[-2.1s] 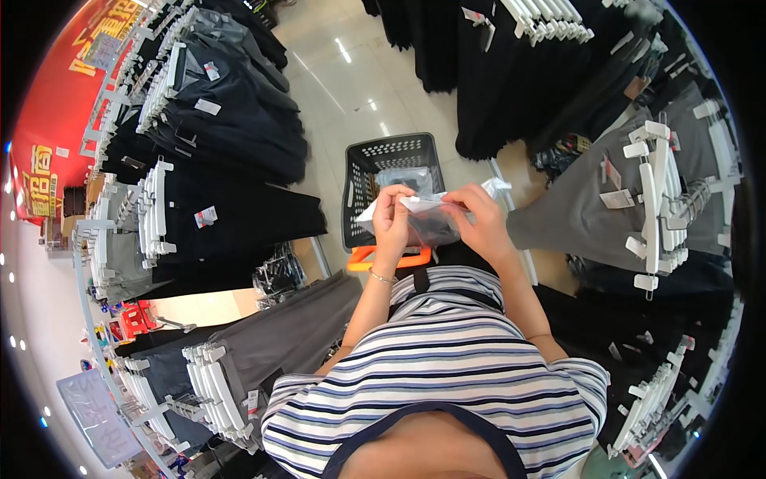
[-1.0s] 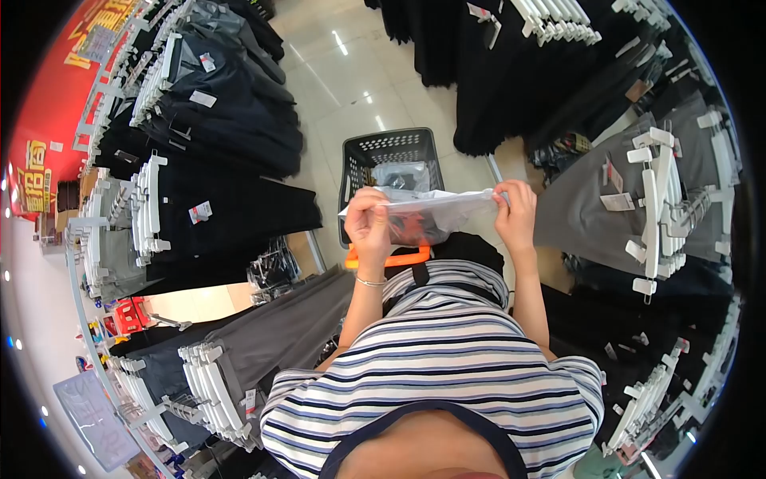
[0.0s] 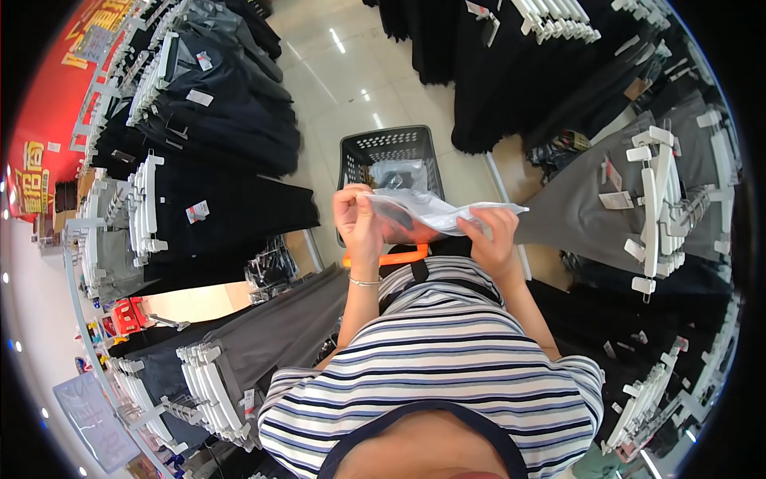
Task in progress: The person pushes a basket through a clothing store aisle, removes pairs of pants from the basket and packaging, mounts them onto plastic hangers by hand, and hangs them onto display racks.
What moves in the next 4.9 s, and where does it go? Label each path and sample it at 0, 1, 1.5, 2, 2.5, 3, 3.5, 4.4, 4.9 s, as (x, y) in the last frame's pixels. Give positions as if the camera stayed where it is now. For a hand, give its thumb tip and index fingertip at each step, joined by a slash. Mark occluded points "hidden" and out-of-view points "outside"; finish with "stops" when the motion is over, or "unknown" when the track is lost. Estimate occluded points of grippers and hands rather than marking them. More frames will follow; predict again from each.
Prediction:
grey pants: (431, 219) (459, 241) (458, 237) (521, 217) (542, 261) (527, 257) (559, 253) (589, 276) (585, 285)
clear plastic garment bag: (433, 214) (447, 233) (448, 231) (388, 205) (392, 173) (412, 184) stops
left hand: (364, 197)/(363, 197) (476, 288)/(474, 286) (392, 232)/(386, 212) (362, 228)/(352, 229) (424, 212)/(405, 191) (497, 245)/(498, 218) (542, 236)/(543, 214) (549, 249)/(552, 232) (560, 268)/(562, 255)
right hand: (478, 228)/(467, 219) (452, 248)/(444, 227) (467, 233)/(460, 215) (587, 230)/(584, 199) (583, 257)/(568, 226) (592, 276)/(587, 257) (558, 292)/(568, 277) (592, 344)/(610, 329) (585, 309)/(612, 291)

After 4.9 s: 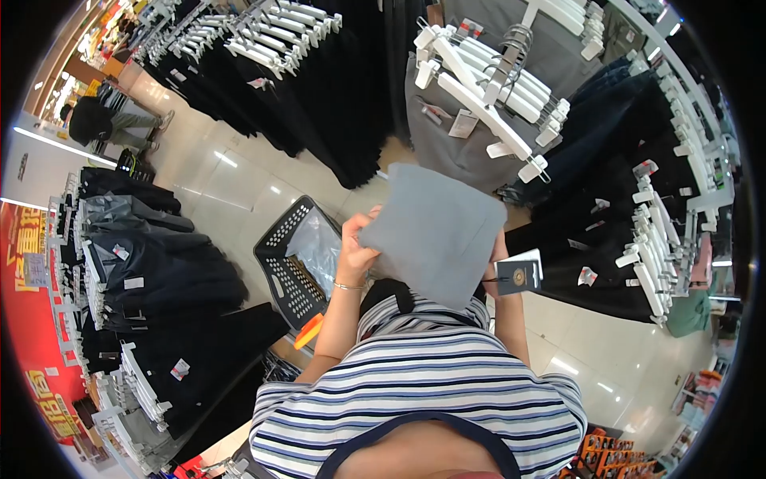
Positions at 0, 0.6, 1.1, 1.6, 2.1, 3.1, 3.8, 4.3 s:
grey pants: (436, 234) (428, 233) (444, 236) (452, 203) (462, 210) (449, 204) (467, 258) (458, 222)
left hand: (383, 246)/(379, 233) (374, 232)/(393, 227) (432, 228)/(432, 209) (405, 210)/(385, 196) (422, 230)/(418, 208) (462, 250)/(450, 222) (431, 223)/(436, 225) (385, 204)/(361, 176)
right hand: (466, 250)/(485, 210) (462, 269)/(462, 267) (434, 292)/(428, 292) (457, 286)/(494, 229) (477, 234)/(483, 220) (438, 258)/(451, 221) (528, 258)/(521, 234) (556, 242)/(560, 225)

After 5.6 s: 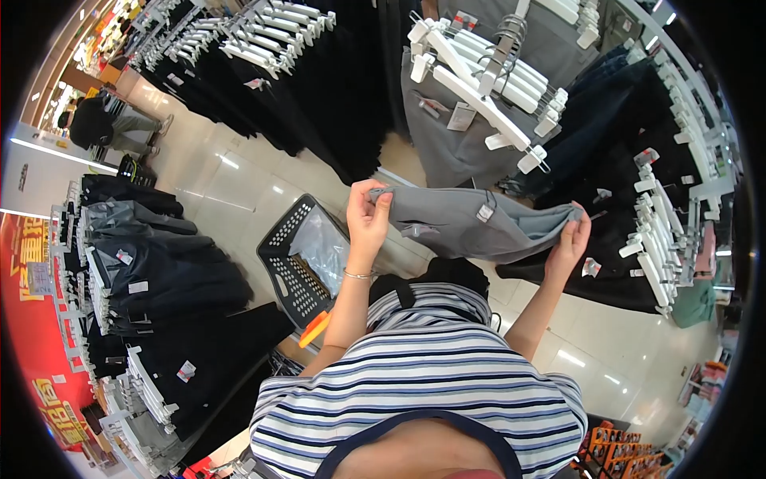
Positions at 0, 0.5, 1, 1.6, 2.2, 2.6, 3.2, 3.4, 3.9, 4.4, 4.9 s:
grey pants: (473, 223) (444, 212) (430, 210) (439, 212) (431, 222) (386, 224) (388, 217) (389, 220) (380, 229) (383, 227) (407, 214)
white plastic clip hanger: (479, 105) (479, 105) (479, 105) (479, 105) (479, 105) (486, 108) (474, 125) (465, 126) (464, 122) (463, 128) (457, 128)
left hand: (390, 193)/(381, 188) (368, 182)/(357, 176) (339, 181)/(329, 173) (346, 169)/(338, 164) (399, 191)/(398, 183) (378, 178)/(375, 172) (368, 162)/(366, 157) (368, 165)/(368, 160) (364, 172)/(363, 168) (365, 171)/(363, 165) (366, 145)/(366, 141)
right hand: (573, 220)/(574, 206) (524, 220)/(531, 210) (527, 208)/(529, 199) (554, 204)/(542, 207) (506, 187)/(507, 185) (416, 72)/(420, 62) (395, 118)/(414, 119) (388, 130)/(390, 127) (384, 132)/(384, 123) (383, 128)/(382, 124) (381, 122)/(379, 118)

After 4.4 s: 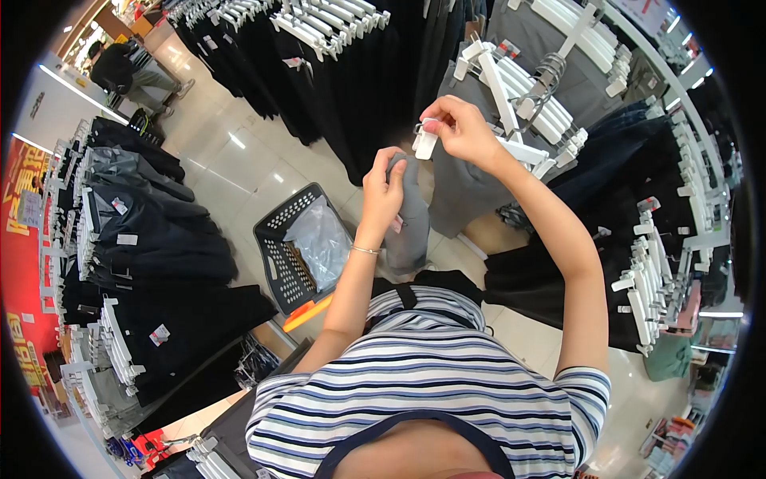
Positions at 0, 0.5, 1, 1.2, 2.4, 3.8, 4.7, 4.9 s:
grey pants: (408, 218) (434, 208) (422, 206) (416, 208) (465, 211) (487, 192) (526, 217) (522, 213)
white plastic clip hanger: (497, 143) (492, 141) (488, 154) (489, 158) (476, 167) (503, 146) (521, 152) (518, 151)
left hand: (402, 161)/(401, 155) (410, 136)/(410, 133) (401, 130)/(403, 129) (398, 132)/(400, 131) (394, 135)/(397, 134) (433, 99)/(434, 101) (575, 215)/(581, 200) (567, 214)/(577, 199)
right hand: (430, 125)/(430, 121) (431, 119)/(429, 114) (452, 200)/(449, 189) (441, 179)/(439, 177) (536, 236)/(535, 233) (543, 215)/(543, 210) (563, 234)/(564, 233) (557, 233)/(561, 231)

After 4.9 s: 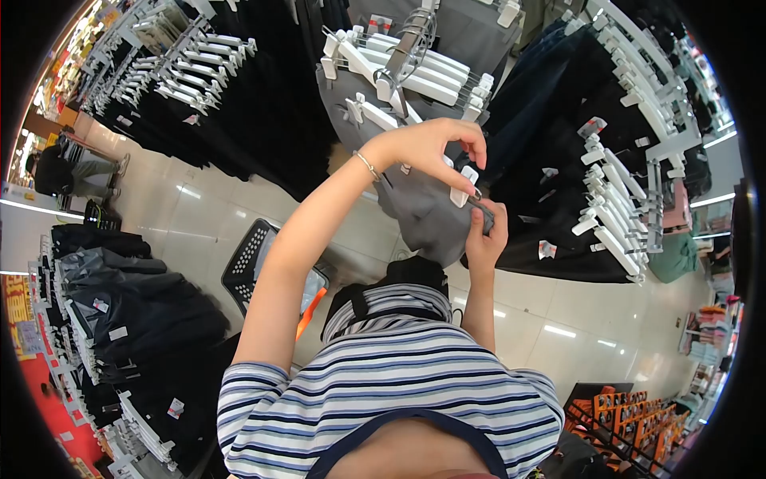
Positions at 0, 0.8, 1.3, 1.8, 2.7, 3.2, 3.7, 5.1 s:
grey pants: (421, 204) (407, 209) (407, 205) (401, 208) (406, 215) (403, 202) (357, 169) (350, 187)
white plastic clip hanger: (402, 134) (386, 139) (381, 138) (379, 140) (377, 146) (377, 132) stops
left hand: (468, 189)/(477, 166) (466, 190)/(464, 175) (465, 185)/(460, 173) (468, 184)/(458, 173) (466, 190)/(459, 179) (458, 184)/(454, 170) (458, 175)/(460, 153) (289, 125)/(288, 123)
right hand: (475, 207)/(479, 203) (453, 213)/(457, 209) (456, 202)/(458, 197) (451, 207)/(452, 204) (462, 199)/(464, 199) (448, 208)/(461, 193) (455, 184)/(461, 178) (290, 119)/(300, 104)

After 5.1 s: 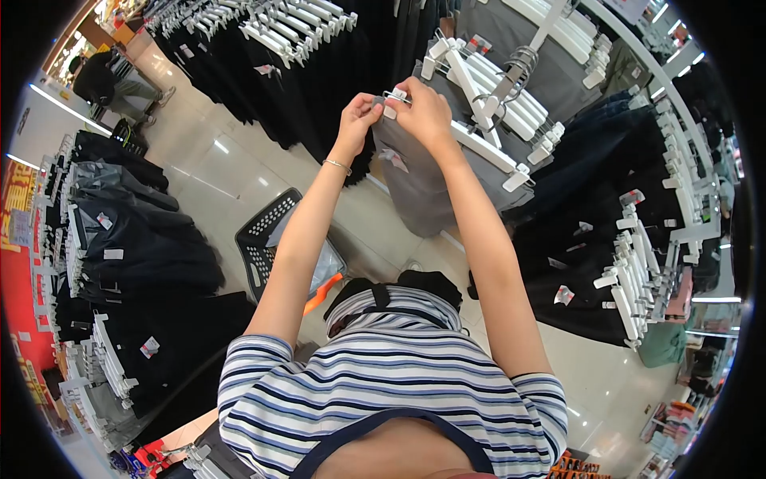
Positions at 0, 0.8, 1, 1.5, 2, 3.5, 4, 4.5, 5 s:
grey pants: (421, 182) (418, 188) (427, 192) (466, 190) (467, 191) (437, 162) (443, 160) (444, 150) (452, 138)
white plastic clip hanger: (464, 137) (466, 140) (467, 141) (473, 144) (466, 132) (465, 131) (469, 130) (468, 116) (486, 105)
white plastic clip hanger: (470, 91) (470, 91) (470, 91) (470, 91) (470, 91) (470, 91) (474, 99) (556, 183) (567, 226)
left hand: (381, 105)/(380, 103) (370, 105)/(371, 102) (370, 109)/(374, 108) (375, 114)/(378, 115) (485, 156)/(493, 146) (505, 201)/(504, 184) (508, 204)/(504, 186) (520, 192)/(514, 175) (532, 157)/(529, 145)
right hand: (390, 100)/(402, 90) (390, 106)/(405, 98) (391, 111)/(405, 102) (396, 117)/(404, 105) (523, 191)/(533, 182) (492, 222)/(496, 214) (488, 145)/(487, 142) (570, 239)/(571, 238) (573, 288)/(571, 288)

